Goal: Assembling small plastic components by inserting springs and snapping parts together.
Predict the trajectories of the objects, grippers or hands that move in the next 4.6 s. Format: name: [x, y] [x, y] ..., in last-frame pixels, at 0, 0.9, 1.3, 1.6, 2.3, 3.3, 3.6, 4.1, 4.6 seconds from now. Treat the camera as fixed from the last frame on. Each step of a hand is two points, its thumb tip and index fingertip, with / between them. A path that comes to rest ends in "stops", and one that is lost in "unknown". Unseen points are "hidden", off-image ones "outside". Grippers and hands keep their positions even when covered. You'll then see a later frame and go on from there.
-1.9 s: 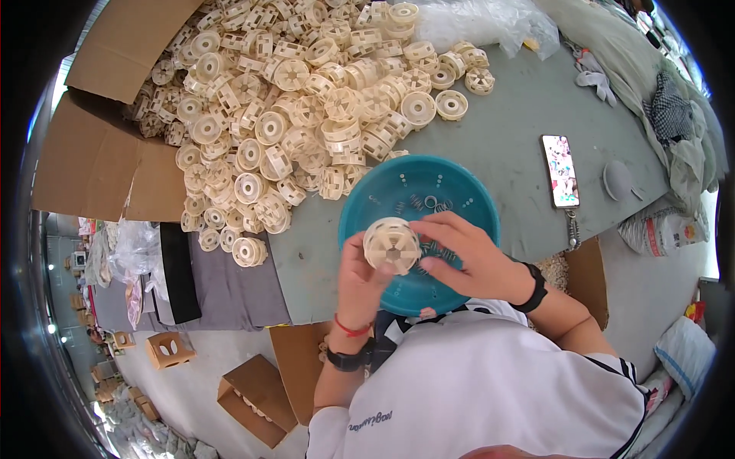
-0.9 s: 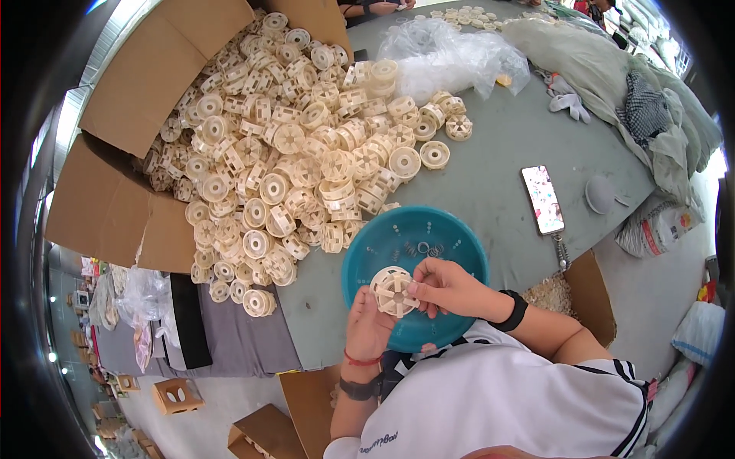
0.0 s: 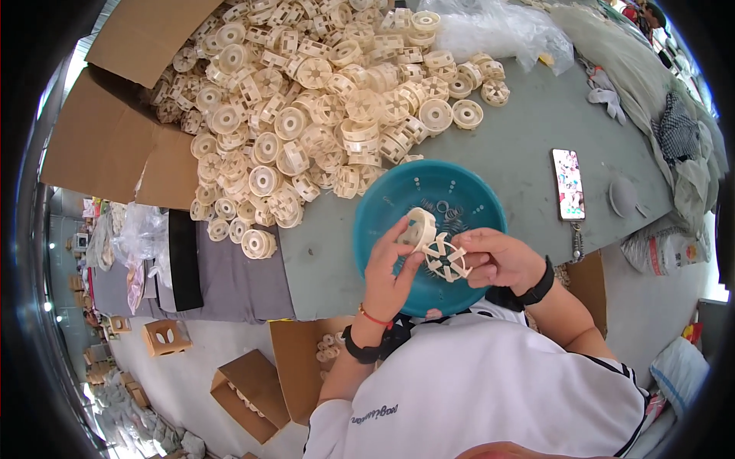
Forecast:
cream plastic wheel housing: [258, 243] [260, 244] [282, 235] [398, 246] [405, 252] [403, 252] [334, 291] hidden hidden
cream spoked plastic insert: hidden hidden hidden hidden hidden [415, 248] [520, 228] hidden hidden
cream plastic wheel housing: [467, 114] [467, 114] [467, 114] [467, 114] [467, 114] [467, 114] [467, 114] [467, 114] [461, 135]
left hand: [418, 252]/[415, 249] [278, 247]/[246, 244] [291, 241]/[280, 228] [361, 240]/[394, 223] [411, 257]/[405, 242] [396, 266]/[397, 242] [339, 297]/[335, 284] [337, 266]/[325, 252] [367, 262]/[347, 238]
right hand: [461, 240]/[465, 254] [512, 249]/[506, 244] [488, 271]/[482, 262] [425, 255]/[421, 215] [422, 262]/[430, 247] [433, 230]/[428, 248] [538, 229]/[527, 241] [509, 180]/[504, 169] [474, 143]/[463, 146]

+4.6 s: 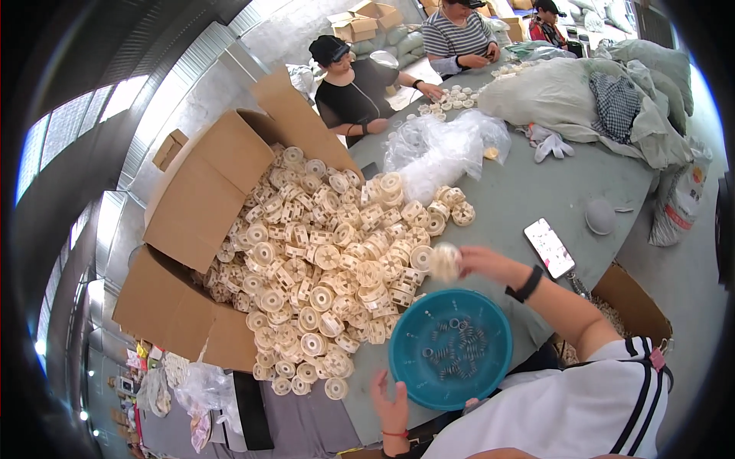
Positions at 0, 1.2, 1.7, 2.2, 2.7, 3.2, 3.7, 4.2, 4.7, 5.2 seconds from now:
cream plastic wheel housing: [444, 263] [423, 366] [425, 365] [424, 366] [444, 358] [385, 411] hidden hidden hidden hidden
cream spoked plastic insert: hidden hidden hidden [430, 366] [458, 353] [562, 318] hidden hidden hidden hidden
cream plastic wheel housing: [454, 197] [454, 197] [454, 197] [454, 197] [454, 197] [454, 197] [454, 197] [455, 199] [456, 200] [461, 245]
left hand: [406, 381]/[387, 368] [437, 363]/[427, 360] [440, 365]/[430, 358] [438, 375]/[421, 347] [462, 372]/[434, 345] [399, 414]/[391, 394] [399, 444]/[383, 439] [438, 415]/[404, 413] [441, 415]/[405, 413] [430, 379]/[404, 369]
right hand: [456, 264]/[451, 270] [439, 369]/[427, 362] [440, 370]/[428, 363] [435, 354]/[435, 353] [462, 345]/[459, 344] [565, 306]/[563, 307] [494, 263]/[474, 217] [444, 195]/[445, 175] [463, 225]/[462, 210] [460, 240]/[457, 238]

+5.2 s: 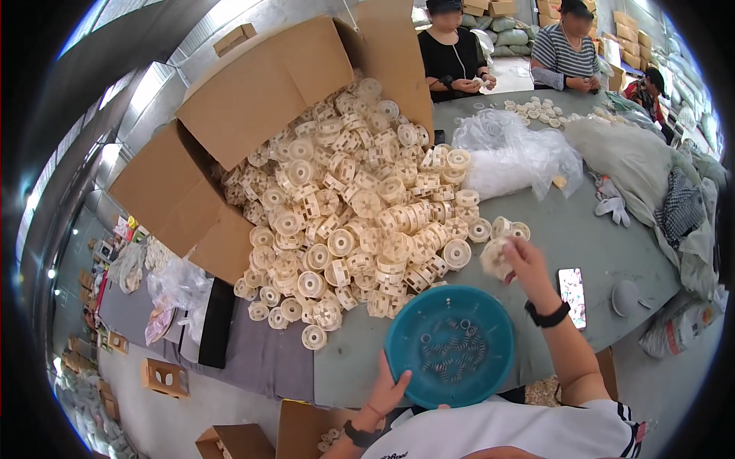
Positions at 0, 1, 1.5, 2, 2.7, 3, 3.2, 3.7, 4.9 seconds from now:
cream plastic wheel housing: [497, 257] [423, 350] [424, 347] [422, 348] [419, 351] [419, 346] [375, 366] hidden hidden
cream spoked plastic insert: hidden hidden hidden hidden [446, 344] [461, 329] [515, 339] hidden hidden
left hand: [409, 371]/[386, 350] [438, 352]/[429, 344] [438, 354]/[428, 344] [437, 354]/[422, 335] [439, 368]/[424, 334] [439, 361]/[421, 334] [388, 380]/[383, 352] [392, 382]/[397, 366] [361, 353]/[361, 348]
right hand: [501, 253]/[498, 249] [441, 354]/[435, 338] [444, 354]/[442, 339] [439, 361]/[435, 346] [452, 337]/[451, 337] [475, 320]/[472, 321] [528, 332]/[522, 333] [587, 332]/[592, 313] [490, 282]/[498, 253]

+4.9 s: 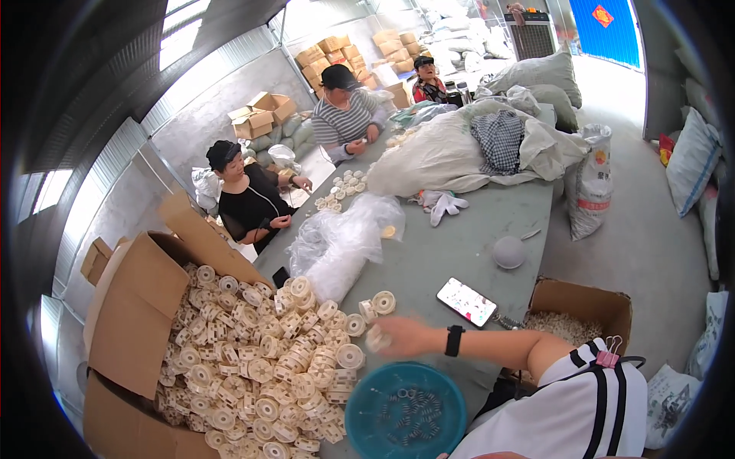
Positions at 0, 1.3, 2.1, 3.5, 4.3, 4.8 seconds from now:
cream plastic wheel housing: [378, 339] [383, 435] [389, 434] hidden hidden hidden
cream plastic wheel housing: [367, 311] [367, 311] [367, 311] [368, 308] [385, 429] [379, 436]
left hand: outside [391, 433]/[379, 426] [396, 446]/[377, 425] outside [405, 425]/[377, 418] [391, 433]/[375, 425]
right hand: [385, 355]/[372, 332] [394, 432]/[380, 427] [388, 421]/[388, 418] [378, 317]/[367, 295] [398, 429]/[390, 414] [397, 428]/[382, 421]

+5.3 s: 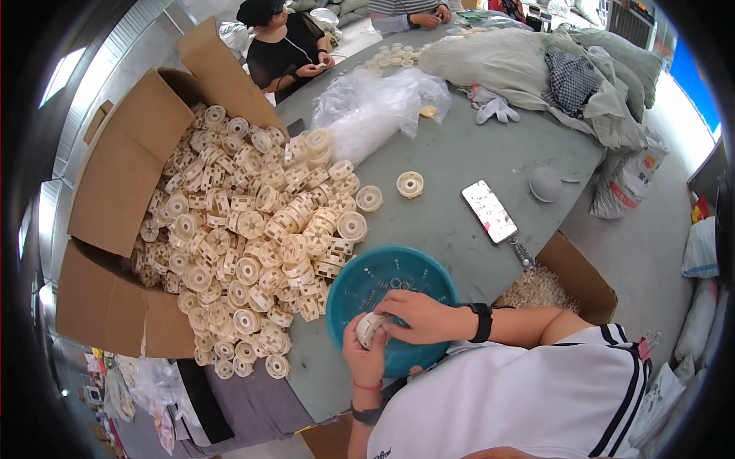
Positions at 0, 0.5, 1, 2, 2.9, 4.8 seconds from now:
cream plastic wheel housing: [370, 329] [362, 321] [360, 328] [379, 324] [349, 446] hidden
cream plastic wheel housing: [410, 184] [410, 184] [410, 184] [410, 184] [410, 184] [366, 329]
left hand: [383, 328]/[366, 315] [377, 321]/[355, 307] [372, 333]/[349, 316] [363, 337]/[352, 308] [341, 452]/[345, 444] [372, 336]/[362, 321]
right hand: [391, 329]/[382, 315] [392, 320]/[380, 306] [392, 331]/[378, 312] [383, 310]/[383, 309] [536, 289]/[538, 287] [378, 330]/[373, 322]

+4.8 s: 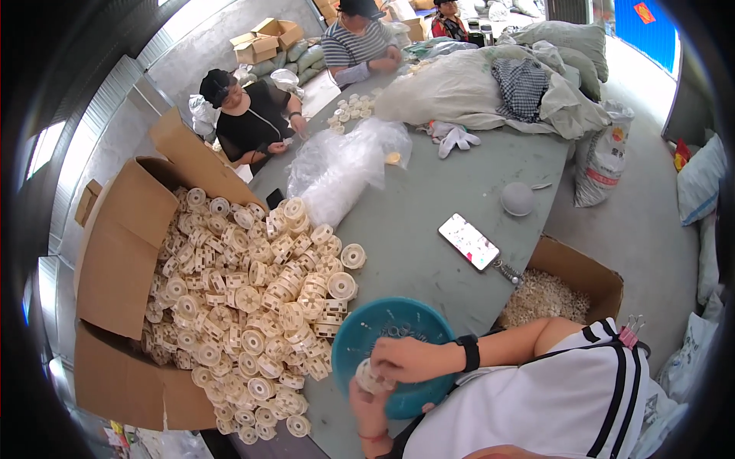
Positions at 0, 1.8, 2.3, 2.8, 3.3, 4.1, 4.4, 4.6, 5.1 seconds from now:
cream plastic wheel housing: [353, 256] [357, 259] [382, 373] [369, 387] [367, 384] [362, 371] [362, 372] [363, 371] hidden
cream spoked plastic insert: hidden hidden hidden hidden hidden hidden [377, 370] [391, 365] [531, 302]
left hand: [378, 381]/[367, 369] [367, 449]/[362, 438] [366, 387]/[355, 366] [390, 380]/[379, 380] [384, 376]/[374, 379] [364, 386]/[367, 384] [360, 380]/[364, 379] [394, 374]/[386, 376] outside
right hand: [383, 375]/[376, 368] [370, 268]/[366, 260] [384, 348]/[386, 360] [386, 383]/[374, 378] [384, 382]/[369, 372] [385, 364]/[383, 357] [387, 366]/[385, 362] [396, 348]/[393, 348] [533, 293]/[531, 289]

